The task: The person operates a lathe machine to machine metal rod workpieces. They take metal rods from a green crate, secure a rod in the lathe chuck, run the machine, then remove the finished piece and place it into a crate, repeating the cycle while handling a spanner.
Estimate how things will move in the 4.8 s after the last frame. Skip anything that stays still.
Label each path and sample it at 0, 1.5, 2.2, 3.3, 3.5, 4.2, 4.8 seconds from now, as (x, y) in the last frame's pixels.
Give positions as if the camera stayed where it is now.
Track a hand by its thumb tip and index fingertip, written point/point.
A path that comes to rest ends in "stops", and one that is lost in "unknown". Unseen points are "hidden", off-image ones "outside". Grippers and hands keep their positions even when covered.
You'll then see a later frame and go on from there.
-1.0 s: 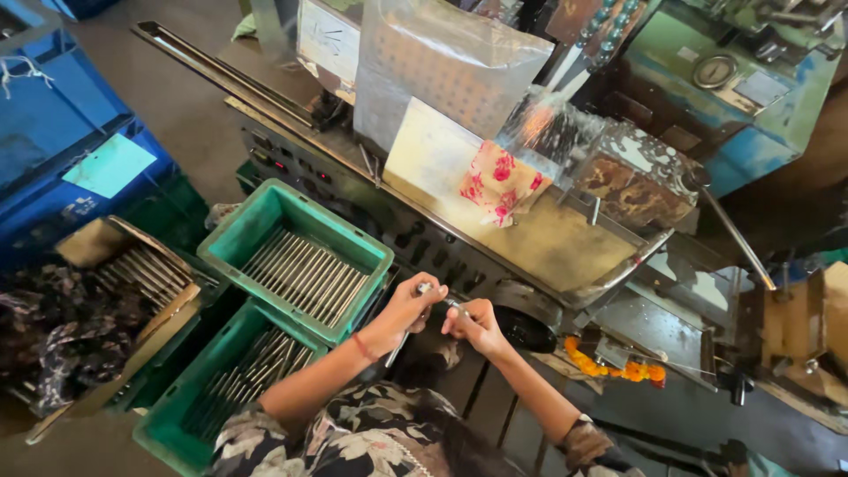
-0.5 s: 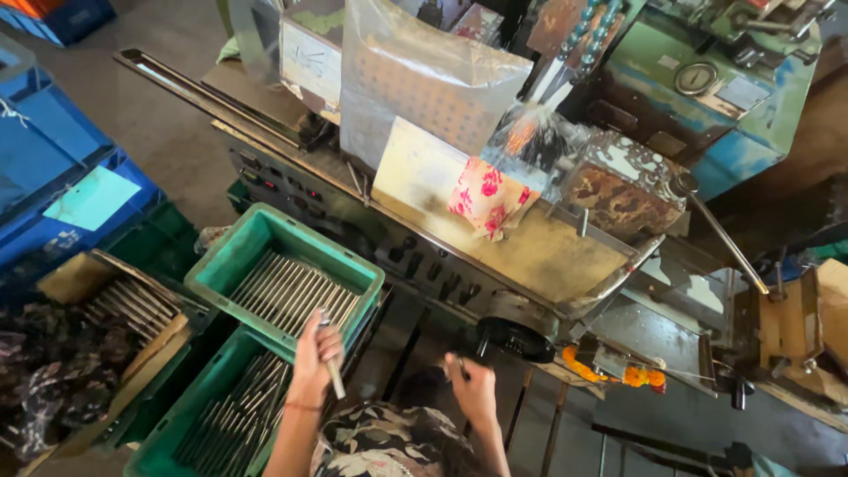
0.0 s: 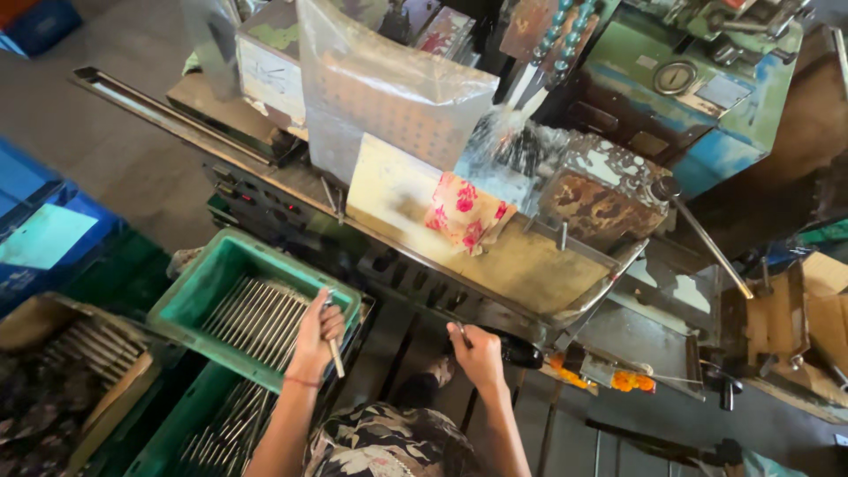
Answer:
steel rod: (333, 348) (551, 119) (545, 115) (555, 95) (553, 97) (538, 84) (541, 86)
long steel tailstock lever: (713, 248) (713, 211) (711, 214) (713, 212) (713, 214) (705, 224) (708, 225)
left hand: (322, 291)/(321, 307) (546, 84)/(534, 89) (542, 87)/(529, 82) (556, 84)/(535, 80) (554, 88)/(535, 84) (541, 77)/(517, 73) (542, 76)/(518, 74)
right hand: (452, 326)/(462, 340) (760, 220)/(750, 246) (759, 222)/(747, 249) (767, 218)/(756, 240) (770, 217)/(751, 241) (750, 226)/(742, 249) (748, 235)/(745, 249)

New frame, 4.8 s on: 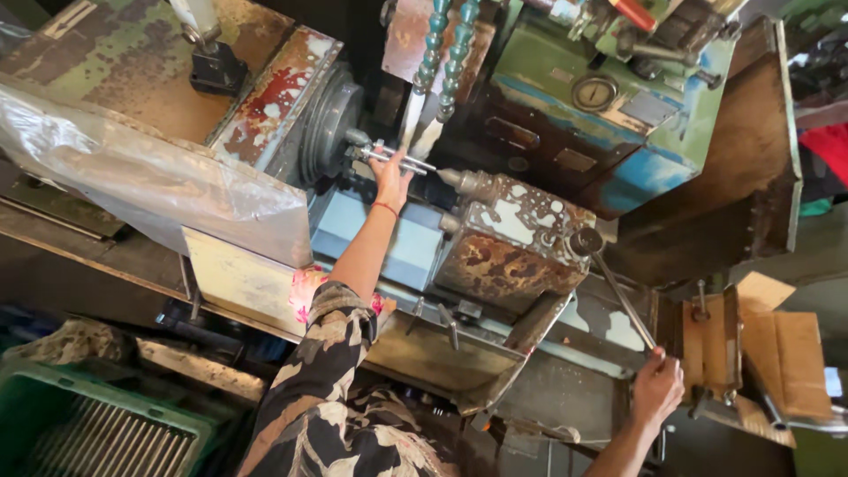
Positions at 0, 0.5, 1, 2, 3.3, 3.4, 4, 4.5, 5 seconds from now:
steel rod: (398, 163) (398, 167) (375, 192) (311, 264) hidden hidden hidden hidden hidden
steel rod: (407, 158) (407, 162) (403, 162) outside outside outside outside stops
long steel tailstock lever: (624, 302) (623, 307) (633, 318) (633, 318) hidden hidden hidden hidden hidden
left hand: (405, 141)/(380, 132) (404, 139)/(379, 133) (401, 127)/(383, 124) outside outside outside outside outside outside
right hand: (659, 342)/(658, 353) (658, 350)/(662, 363) (601, 429)/(591, 438) outside outside outside outside outside outside

